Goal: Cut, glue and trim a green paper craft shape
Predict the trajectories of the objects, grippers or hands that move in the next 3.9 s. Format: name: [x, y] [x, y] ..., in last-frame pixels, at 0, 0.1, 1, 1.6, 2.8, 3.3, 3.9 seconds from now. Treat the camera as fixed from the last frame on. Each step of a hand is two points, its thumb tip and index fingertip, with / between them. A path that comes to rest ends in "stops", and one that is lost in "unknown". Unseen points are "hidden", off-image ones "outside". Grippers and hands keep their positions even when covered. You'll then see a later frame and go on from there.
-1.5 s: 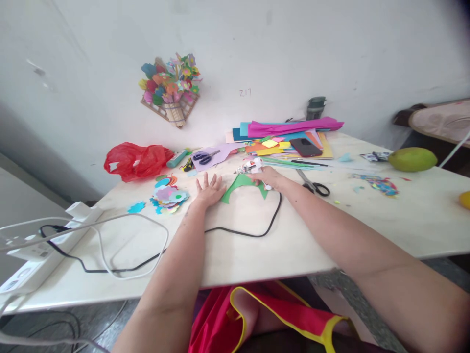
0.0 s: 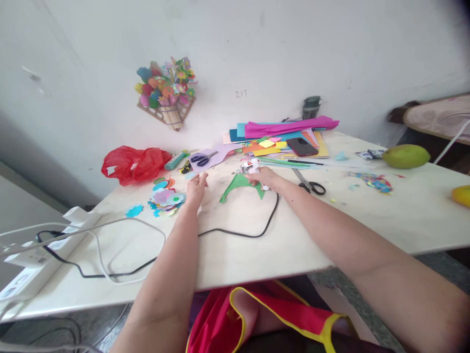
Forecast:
left hand: [204, 173]/[211, 184] [208, 176]/[213, 182] [235, 198]/[229, 186] [220, 188]/[219, 176] [213, 187]/[212, 177] [229, 192]/[227, 185] [234, 195]/[230, 191]

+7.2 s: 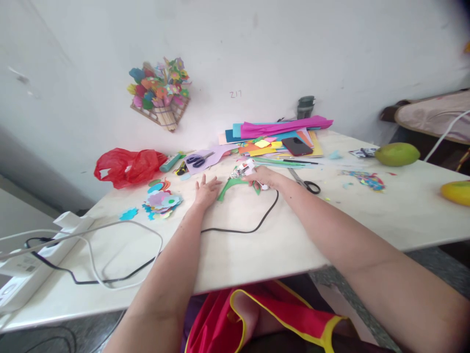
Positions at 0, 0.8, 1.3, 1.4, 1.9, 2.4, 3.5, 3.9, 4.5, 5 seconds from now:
green paper cutout: [236, 181] [231, 184] [229, 185] [229, 185] [227, 187] [226, 189] [236, 179] stops
left hand: [217, 188]/[223, 183] [222, 188]/[224, 184] [223, 188]/[224, 184] [223, 188]/[224, 184] [223, 188]/[224, 184] [222, 189]/[225, 184] [219, 189]/[226, 185] [218, 184]/[221, 177] [222, 187]/[225, 176] [211, 176]/[210, 175]
right hand: [242, 180]/[250, 183] [239, 183]/[248, 185] [238, 183]/[248, 185] [238, 184]/[247, 186] [238, 184]/[247, 186] [237, 186]/[248, 187] [241, 175]/[246, 176] [241, 176]/[247, 178] [241, 173]/[243, 173] [242, 177]/[244, 177]

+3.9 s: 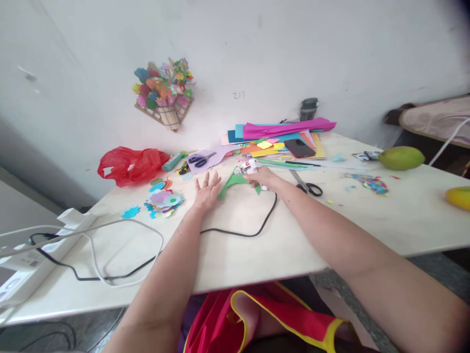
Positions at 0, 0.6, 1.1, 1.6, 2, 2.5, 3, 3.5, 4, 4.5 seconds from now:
left hand: [219, 184]/[223, 178] [224, 187]/[227, 176] [213, 176]/[212, 175] [225, 187]/[225, 175] [229, 188]/[225, 176] [220, 179]/[222, 173] [228, 181]/[226, 170] [228, 179]/[223, 171] [217, 172]/[222, 180] [228, 180]/[227, 169]

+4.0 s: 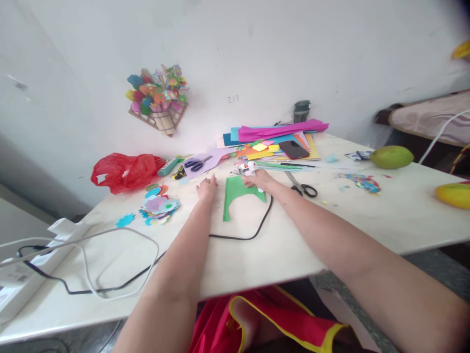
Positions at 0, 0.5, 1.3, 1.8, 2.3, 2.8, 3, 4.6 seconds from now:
left hand: [213, 176]/[219, 184] [224, 184]/[223, 172] [224, 185]/[225, 172] [225, 183]/[224, 177] [225, 194]/[225, 195] [222, 193]/[223, 195] [221, 193]/[222, 194] [217, 198]/[218, 198]

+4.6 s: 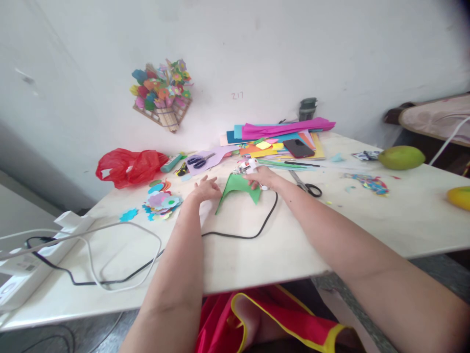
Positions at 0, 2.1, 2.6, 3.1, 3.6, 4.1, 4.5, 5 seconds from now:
left hand: [219, 195]/[220, 196] [222, 191]/[221, 191] [223, 192]/[224, 191] [222, 185]/[223, 185] [228, 186]/[221, 178] stops

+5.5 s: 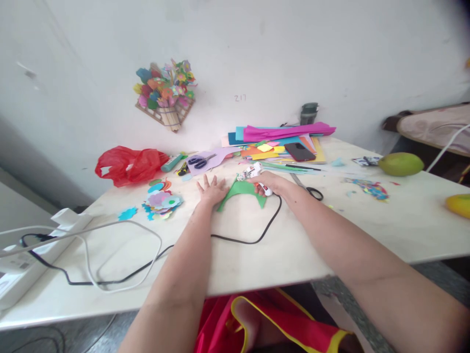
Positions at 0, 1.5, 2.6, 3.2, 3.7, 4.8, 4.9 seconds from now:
white hot glue gun: [253, 172] [251, 170] [255, 166] [257, 161] [252, 168] stops
green paper cutout: [241, 188] [241, 187] [241, 178] [243, 190] stops
right hand: [247, 181]/[254, 185] [244, 180]/[251, 183] [247, 175]/[252, 178] [246, 167]/[250, 170] [244, 175]/[247, 178] [243, 177]/[251, 180] [243, 178]/[251, 181]

